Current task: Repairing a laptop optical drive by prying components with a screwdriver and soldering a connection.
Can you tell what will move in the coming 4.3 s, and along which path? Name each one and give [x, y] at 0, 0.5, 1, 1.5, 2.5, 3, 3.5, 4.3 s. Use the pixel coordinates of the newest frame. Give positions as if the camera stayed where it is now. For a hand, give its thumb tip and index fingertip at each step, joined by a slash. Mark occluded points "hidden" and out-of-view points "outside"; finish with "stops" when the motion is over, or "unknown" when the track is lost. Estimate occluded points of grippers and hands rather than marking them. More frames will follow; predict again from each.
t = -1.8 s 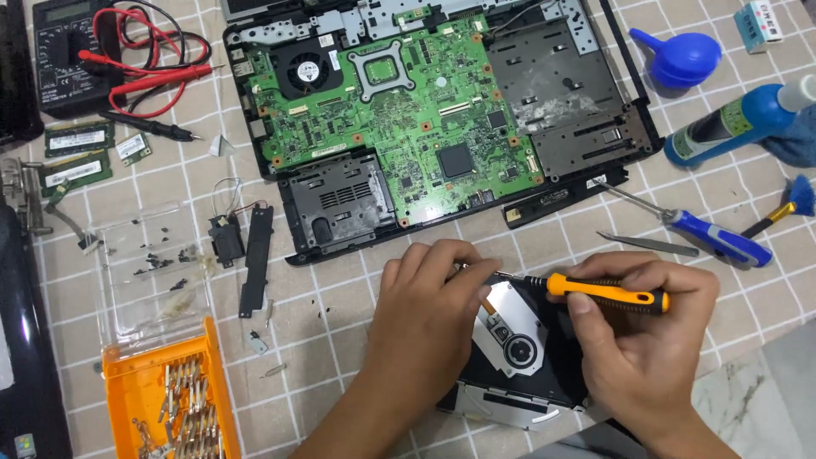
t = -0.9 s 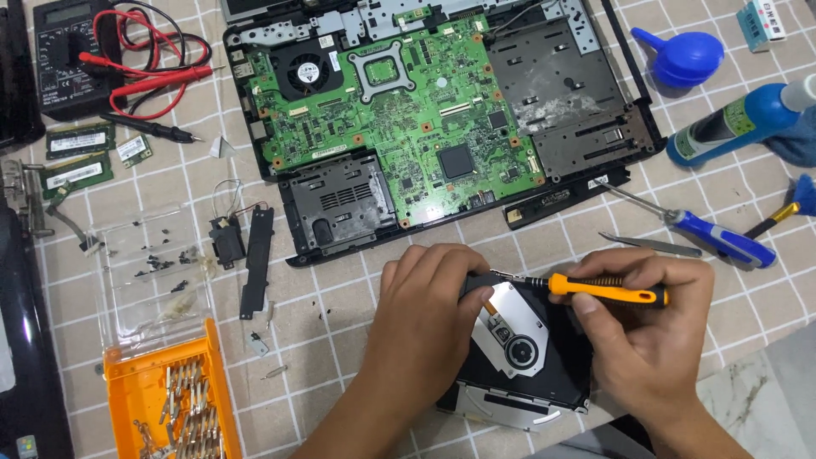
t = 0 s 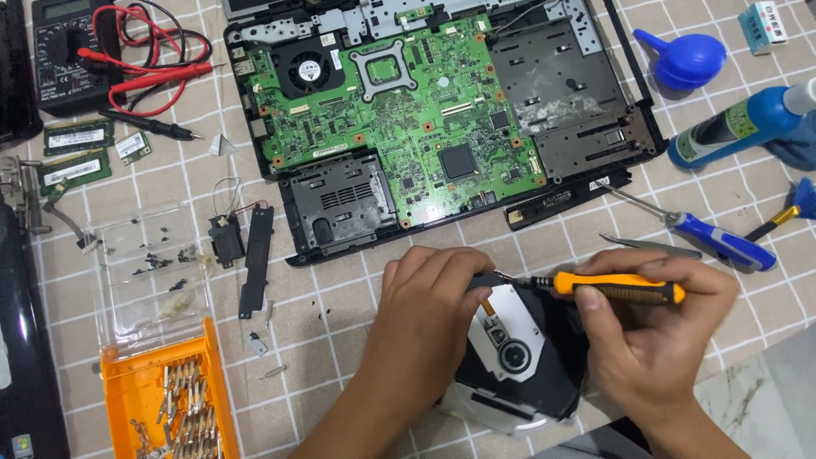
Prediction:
black and silver optical drive: [515, 352] [496, 367] [494, 360] [496, 364] [500, 373] [505, 359] [563, 364] [567, 402]
orange and black screwdriver: [602, 287] [585, 245] [560, 242] [571, 284] [674, 262] [576, 267] stops
left hand: [485, 293]/[491, 274] [476, 301]/[501, 283] [489, 289]/[491, 278] [489, 296]/[489, 288] [484, 301]/[502, 278] [481, 296]/[492, 250] [488, 316]/[468, 267] [481, 362]/[462, 295]
right hand: [590, 288]/[656, 274] [590, 253]/[607, 177] [576, 255]/[593, 216] [585, 300]/[612, 269] [674, 263]/[725, 226] [567, 351]/[577, 300] [624, 297]/[614, 265] [629, 316]/[620, 279]

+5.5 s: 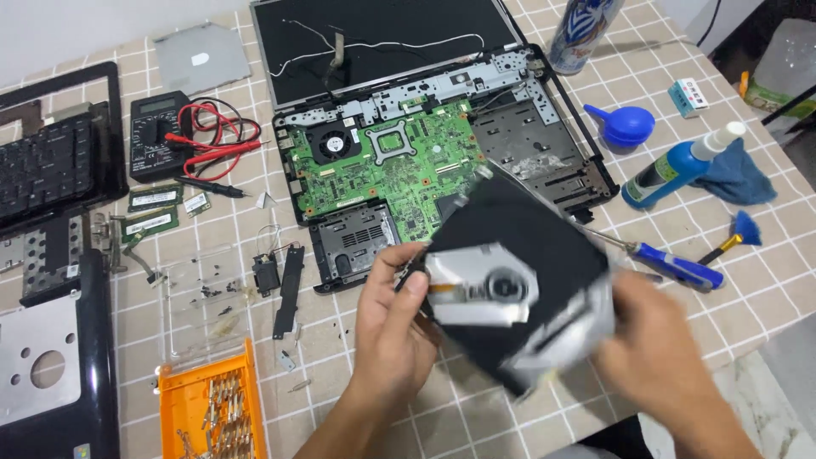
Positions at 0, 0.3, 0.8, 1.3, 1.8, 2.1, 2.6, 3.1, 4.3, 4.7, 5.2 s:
black and silver optical drive: [513, 280] [483, 226] [470, 224] [477, 229] [479, 230] [480, 231] [482, 234] [479, 234] [477, 239] [481, 239] [469, 229]
orange and black screwdriver: [542, 306] [543, 312] [649, 311] [482, 364] [469, 362] [469, 362] [480, 363] [480, 361] [498, 347] [518, 313] [512, 324]
left hand: [423, 278]/[418, 252] [439, 291]/[422, 245] [441, 300]/[419, 225] [447, 307]/[427, 234] [447, 308]/[428, 230] [446, 303]/[432, 232] [446, 306]/[432, 234] [447, 305]/[430, 234] [451, 312]/[431, 234] [464, 309]/[439, 234] [455, 308]/[416, 224]
right hand: [583, 323]/[579, 303] [549, 338]/[547, 262] [627, 322]/[628, 297] [468, 351]/[486, 337] [447, 350]/[468, 340] [447, 346]/[467, 339] [458, 348]/[479, 341] [458, 345]/[478, 338] [472, 322]/[493, 333] [507, 300]/[526, 321] [485, 304]/[504, 307]

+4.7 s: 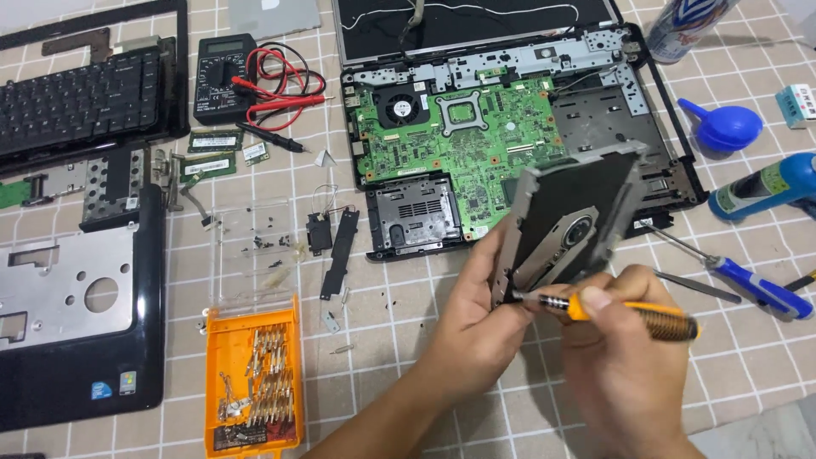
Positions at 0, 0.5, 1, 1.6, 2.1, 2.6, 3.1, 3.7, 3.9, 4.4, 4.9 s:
black and silver optical drive: [569, 227] [553, 215] [551, 216] [565, 223] [570, 227] [574, 350] [559, 362] [553, 352] [550, 343] [547, 343] [551, 353]
orange and black screwdriver: [612, 312] [608, 322] [568, 351] [589, 337] [616, 312] [747, 298] [666, 328] [635, 225] [599, 258] [589, 276] [590, 300]
left hand: [539, 299]/[518, 216] [524, 297]/[490, 202] [515, 305]/[494, 206] [534, 302]/[512, 207] [534, 306]/[510, 208] [511, 293]/[555, 277] [520, 308]/[551, 293] [503, 281]/[521, 264] [504, 278]/[519, 257] [503, 288]/[517, 260] [507, 292]/[517, 262]
right hand: [591, 297]/[609, 322] [567, 297]/[590, 304] [519, 314]/[537, 325] [541, 315]/[564, 310] [575, 293]/[606, 294] [717, 280]/[749, 270] [621, 312]/[651, 299] [607, 245]/[681, 169] [580, 276]/[633, 236] [571, 291]/[622, 276] [561, 309]/[626, 305]

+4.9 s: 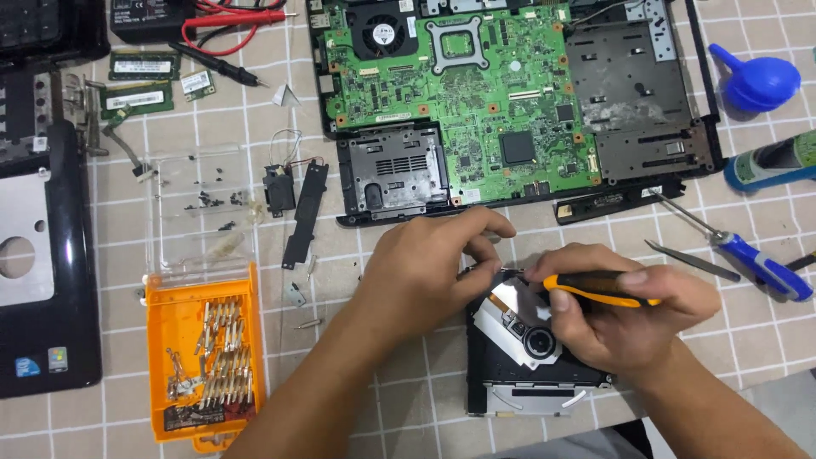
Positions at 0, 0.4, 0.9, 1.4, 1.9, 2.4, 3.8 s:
black and silver optical drive: [537, 340] [534, 343] [534, 343] [538, 344] [537, 344] [542, 346] [554, 354]
orange and black screwdriver: [589, 288] [585, 330] [569, 316] [584, 306] [575, 319] [596, 321] [714, 304]
left hand: [492, 270]/[506, 236] [490, 268]/[504, 238] [488, 268]/[503, 238] [490, 269]/[504, 244] [490, 268]/[503, 241] [494, 271]/[506, 245] [509, 272]/[522, 255]
right hand: [553, 294]/[631, 298] [565, 320]/[660, 356] [539, 300]/[578, 319] [547, 297]/[558, 295] [544, 310]/[614, 322] [560, 305]/[637, 325] [697, 293]/[716, 288]

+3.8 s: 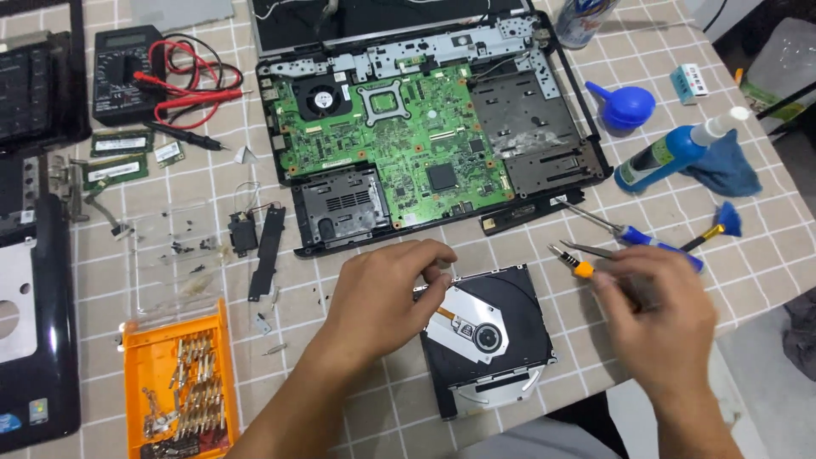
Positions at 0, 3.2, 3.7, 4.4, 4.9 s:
orange and black screwdriver: [597, 277] [585, 255] stops
left hand: [442, 276]/[453, 261] [65, 280]/[72, 263] [135, 250]/[124, 246] [106, 237]/[106, 233] [93, 241]/[67, 221]

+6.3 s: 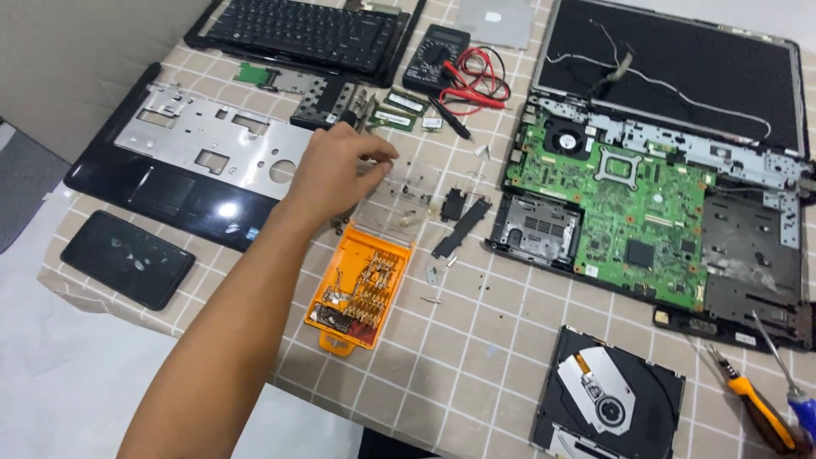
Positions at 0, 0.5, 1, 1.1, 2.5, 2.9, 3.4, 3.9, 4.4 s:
black and silver optical drive: [609, 403] [609, 403] [609, 403] [609, 403] [636, 398] [624, 399] [596, 415] [628, 401] [628, 401]
blue-handled screwdriver: hidden hidden [741, 452] [723, 450] outside outside stops
left hand: [383, 169]/[392, 158] [388, 201]/[382, 162] [529, 328]/[535, 298] [541, 329]/[545, 300] [676, 347]/[693, 333] [675, 365]/[688, 359] [644, 348]/[674, 339] unknown

